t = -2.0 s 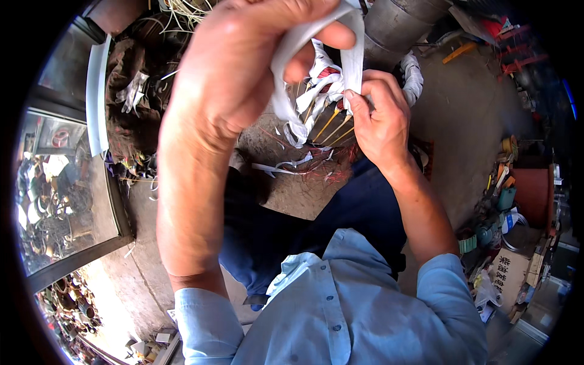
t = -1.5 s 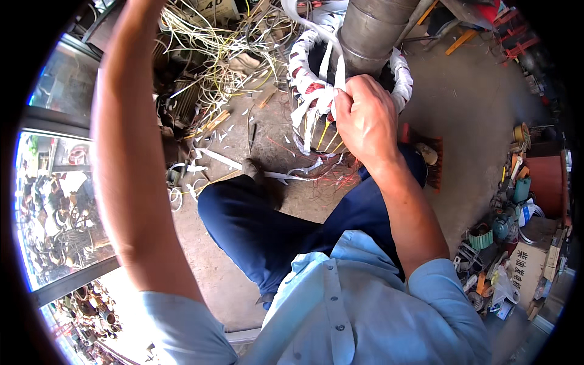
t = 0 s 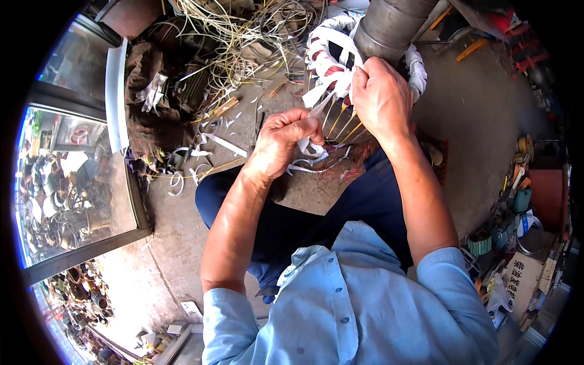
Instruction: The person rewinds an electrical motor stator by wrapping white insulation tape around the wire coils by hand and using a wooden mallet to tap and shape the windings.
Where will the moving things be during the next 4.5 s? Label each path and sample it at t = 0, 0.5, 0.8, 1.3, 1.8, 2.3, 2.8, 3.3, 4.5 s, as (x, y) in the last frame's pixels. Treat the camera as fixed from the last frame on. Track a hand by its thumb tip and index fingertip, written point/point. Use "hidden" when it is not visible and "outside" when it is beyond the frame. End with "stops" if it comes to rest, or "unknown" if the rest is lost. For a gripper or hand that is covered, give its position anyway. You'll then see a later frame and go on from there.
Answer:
white insulation tape strip: (324, 102) (325, 98) (312, 111) (292, 135) (266, 150) (278, 161) (303, 138) (298, 150) (306, 142)
left hand: (311, 122)/(318, 134) (306, 93)/(315, 109) (289, 103)/(286, 127) (257, 163)/(246, 175) (173, 217)/(178, 223) (331, 99)/(326, 95) (309, 180)/(298, 174) (262, 196)/(271, 223) (306, 163)/(307, 185)
right hand: (356, 70)/(367, 74) (353, 73)/(364, 76) (353, 74)/(363, 78) (347, 74)/(358, 78) (349, 74)/(360, 78) (350, 73)/(362, 78) (352, 74)/(364, 79) (354, 67)/(364, 72) (431, 145)/(440, 134)

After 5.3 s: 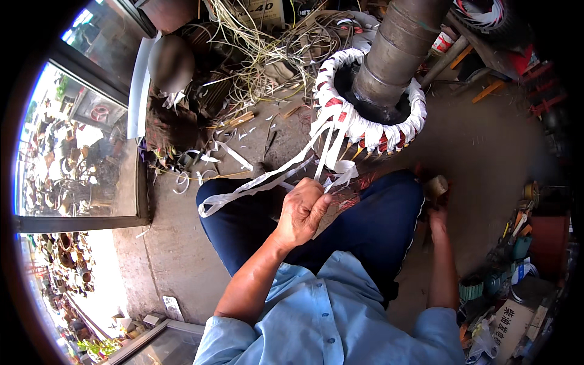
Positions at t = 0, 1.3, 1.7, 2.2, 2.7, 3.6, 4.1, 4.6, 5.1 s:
white insulation tape strip: (306, 160) (304, 171) (321, 206) (371, 96) (369, 123) (346, 105) (334, 112) (318, 133) (306, 150)
wooden mallet: (437, 189) (307, 61) (444, 176) (427, 185) stops
left hand: (332, 196)/(321, 202) (319, 207)/(306, 216) (325, 296)/(322, 276) (313, 49)/(374, 15) (397, 63)/(435, 63) (338, 11)/(329, 26) (327, 119)/(317, 120) (307, 120)/(296, 114) (297, 169)/(293, 183)
right hand: (428, 206)/(431, 202) (365, 105)/(363, 76) (434, 209)/(444, 199) (427, 206)/(432, 200) (376, 143)/(380, 133) (350, 105)/(357, 107) (348, 107)/(356, 109) (346, 105)/(354, 108) (342, 103)/(346, 101)

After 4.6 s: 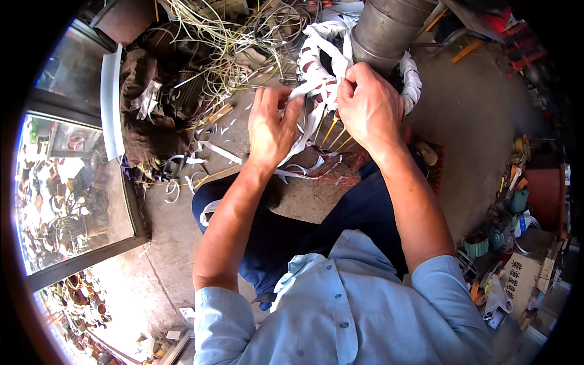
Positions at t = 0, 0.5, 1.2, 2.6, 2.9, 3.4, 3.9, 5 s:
white insulation tape strip: (315, 114) (305, 133) (265, 163) (268, 175) (272, 174) (267, 179) (267, 179) (287, 162)
wooden mallet: (426, 153) (426, 153) (426, 153) (426, 153) (428, 150) (475, 124) (340, 50) (429, 164)
left hand: (301, 101)/(287, 97) (297, 155)/(294, 170) (194, 189)/(171, 170) (323, 148)/(316, 169) (327, 146)/(320, 168) (327, 148)/(324, 163) (327, 151)/(319, 166) (343, 162)/(324, 174)
right hand: (341, 81)/(351, 84) (338, 80)/(341, 77) (345, 81)/(346, 82) (416, 174)/(420, 172) (420, 170)/(423, 168) (461, 170)/(468, 152) (416, 100)/(420, 64) (421, 185)/(426, 180)

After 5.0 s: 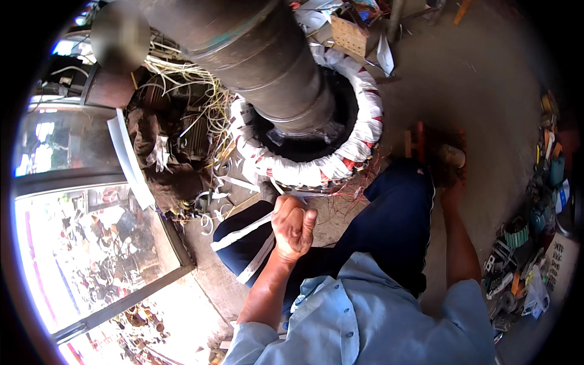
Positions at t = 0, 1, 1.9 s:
white insulation tape strip: (263, 221) (251, 228) (238, 219)
wooden mallet: (451, 158) hidden (347, 210)
left hand: (319, 208)/(304, 222) (299, 220)/(289, 224) (281, 224)/(277, 228)
right hand: (446, 182)/(452, 174) (268, 171)/(270, 166) (281, 134)/(280, 134)

